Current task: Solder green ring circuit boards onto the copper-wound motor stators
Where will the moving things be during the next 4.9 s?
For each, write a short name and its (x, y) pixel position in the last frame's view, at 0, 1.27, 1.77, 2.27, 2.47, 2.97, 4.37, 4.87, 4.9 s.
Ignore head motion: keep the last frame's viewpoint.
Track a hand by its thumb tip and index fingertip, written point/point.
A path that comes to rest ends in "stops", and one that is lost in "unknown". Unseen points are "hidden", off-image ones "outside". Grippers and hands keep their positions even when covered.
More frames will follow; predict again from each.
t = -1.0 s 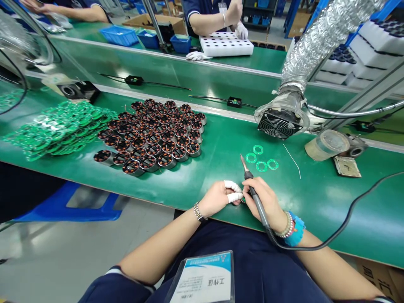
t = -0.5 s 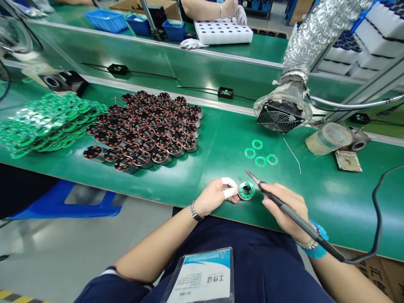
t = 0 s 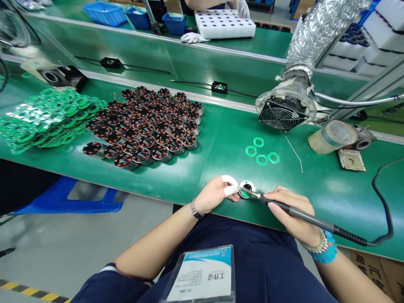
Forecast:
soldering iron: (290, 210) (261, 195) (273, 201) (287, 209) (294, 213) (293, 217) (337, 170) (279, 167) (278, 167)
copper-wound motor stator: (246, 192) (244, 193) (223, 210) (233, 205) (243, 198) (245, 196) (259, 67) (213, 78) (213, 78)
green ring circuit board: (247, 189) (244, 188) (223, 204) (233, 201) (244, 195) (246, 194) (261, 61) (213, 73) (213, 73)
left hand: (243, 190)/(239, 191) (249, 196)/(242, 196) (247, 195)/(245, 191) (244, 195)/(239, 194) (243, 195)/(238, 195) (244, 194)/(239, 194) (240, 108)/(230, 88) (218, 97)/(212, 76) (214, 99)/(208, 79)
right hand: (270, 204)/(263, 199) (251, 193)/(246, 187) unknown

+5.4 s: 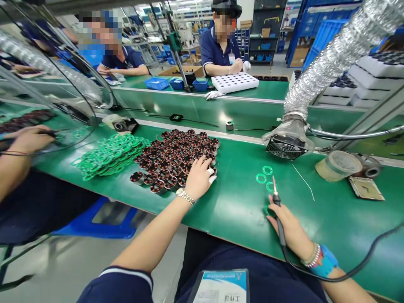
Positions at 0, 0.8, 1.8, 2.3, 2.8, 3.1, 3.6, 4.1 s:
soldering iron: (278, 215) (280, 224) (314, 231) (313, 229) (314, 229) (290, 223) (292, 220) (272, 219)
copper-wound motor stator: (210, 173) (247, 220) (251, 217) (251, 217) (251, 217) (251, 215) (256, 216) (257, 216)
green ring circuit board: (268, 211) (269, 215) (271, 211) (271, 211) (271, 211) (272, 213) (271, 214) (259, 214)
left hand: (215, 180)/(217, 176) (254, 231)/(251, 213) (256, 224)/(258, 209) (256, 224)/(258, 209) (256, 224)/(258, 209) (257, 225)/(257, 209) (262, 225)/(257, 207) (248, 214)/(251, 211)
right hand: (272, 217)/(267, 207) (269, 219)/(268, 210) (294, 226)/(288, 221) (295, 226)/(289, 221) (296, 223)/(292, 216) (285, 220)/(276, 214) (273, 222)/(271, 205) (259, 223)/(254, 206)

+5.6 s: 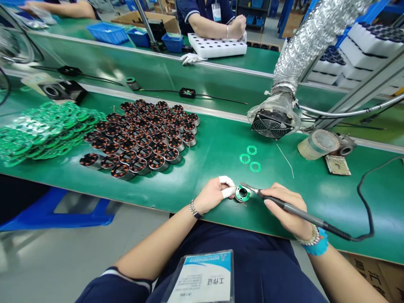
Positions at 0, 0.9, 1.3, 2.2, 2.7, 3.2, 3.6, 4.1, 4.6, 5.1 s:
soldering iron: (285, 206) (284, 205) (261, 195) (256, 200) (251, 199) (283, 213) (284, 214) (261, 197) (259, 201) (252, 199)
left hand: (239, 191)/(235, 190) (237, 192)/(234, 190) (238, 191)/(234, 190) (242, 201)/(239, 201) (241, 199)/(237, 199) (238, 196)/(236, 197) (237, 196)/(235, 196) (238, 196)/(236, 196) (241, 195)/(239, 197) (242, 198)/(238, 198)
right hand: (265, 202)/(259, 195) (264, 202)/(258, 198) (249, 199)/(243, 186) (246, 199)/(240, 194) (243, 197)/(237, 188) (265, 207)/(259, 198) (265, 208)/(257, 203) (251, 200)/(246, 188) (245, 200)/(247, 188) (244, 196)/(239, 192)

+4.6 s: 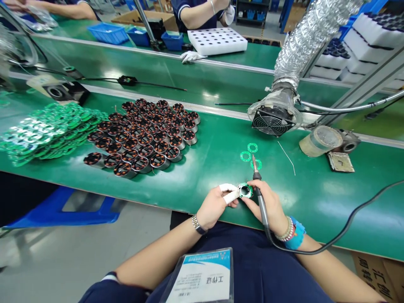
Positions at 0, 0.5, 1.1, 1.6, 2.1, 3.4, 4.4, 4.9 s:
soldering iron: (260, 199) (252, 197) (285, 217) (285, 218) (322, 196) (353, 175) (267, 199) (256, 192)
copper-wound motor stator: (244, 193) (238, 193) (240, 188) (242, 188) (251, 189) (221, 99) stops
green ring circuit board: (246, 190) (239, 189) (241, 186) (243, 186) (252, 187) (221, 95) stops
copper-wound motor stator: (189, 137) (189, 137) (189, 137) (189, 137) (189, 137) hidden (221, 176) (232, 195)
green ring circuit board: (256, 164) (256, 164) (256, 164) (256, 164) (256, 164) (256, 164) (257, 194) (246, 189)
left hand: (242, 192)/(239, 194) (242, 195)/(238, 195) (240, 193)/(238, 196) (241, 193)/(237, 195) (242, 192)/(237, 195) (235, 113)/(234, 96) (225, 180)/(222, 179) (233, 202)/(233, 185)
right hand: (246, 198)/(248, 185) (245, 194)/(239, 189) (267, 211)/(257, 206) (266, 211)/(257, 205) (307, 187)/(302, 180) (338, 166)/(346, 161) (261, 199)/(255, 189) (247, 188)/(245, 181)

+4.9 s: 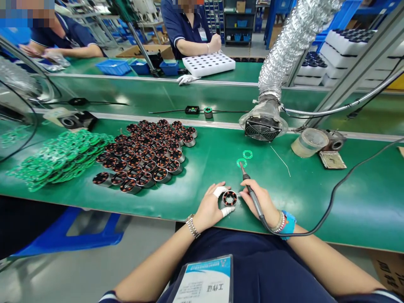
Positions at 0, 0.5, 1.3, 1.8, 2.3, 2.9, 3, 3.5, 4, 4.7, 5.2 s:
soldering iron: (252, 195) (272, 200) (288, 207) (288, 207) (291, 205) (276, 202) (281, 198) (275, 191) (253, 194) stops
copper-wound motor stator: (229, 199) (233, 197) (238, 193) (238, 193) (239, 193) (241, 194) (243, 196) (240, 197) (238, 198) (239, 199) (236, 198)
green ring circuit board: (243, 194) (253, 197) (254, 195) (254, 195) (254, 195) (262, 200) (264, 195) (259, 192) (242, 197) (242, 198) (240, 200)
left hand: (233, 207)/(231, 191) (230, 205)/(237, 191) (232, 201)/(241, 189) (232, 201)/(241, 189) (232, 201)/(241, 190) (239, 206)/(241, 188) (243, 207)/(244, 191) (247, 210)/(242, 192) (245, 206)/(240, 191) (239, 199)/(239, 197) (240, 198)/(236, 198)
right hand: (244, 193)/(241, 186) (262, 197)/(258, 194) (273, 205)/(267, 201) (273, 205)/(267, 201) (275, 203)/(272, 195) (269, 202)/(263, 195) (268, 196)/(267, 188) (262, 194)/(263, 180) (239, 208)/(236, 189) (241, 209)/(237, 190) (242, 193)/(237, 187)

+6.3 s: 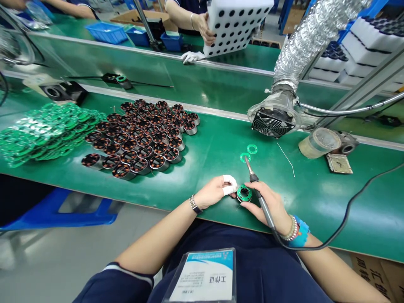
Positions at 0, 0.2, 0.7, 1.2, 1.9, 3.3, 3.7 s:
soldering iron: (261, 199) (261, 199) (274, 206) (286, 211) (274, 202) (254, 201) (285, 210)
left hand: (240, 190)/(236, 189) (239, 190)/(237, 191) (239, 193)/(237, 193) (240, 192)/(237, 193) (240, 191)/(237, 191) (245, 196)/(240, 198) (243, 195)/(238, 198)
right hand: (245, 202)/(246, 187) (245, 202)/(244, 188) (259, 201)/(254, 194) (267, 205)/(260, 200) (259, 199)/(253, 190) (247, 194)/(241, 187) (270, 207)/(264, 196)

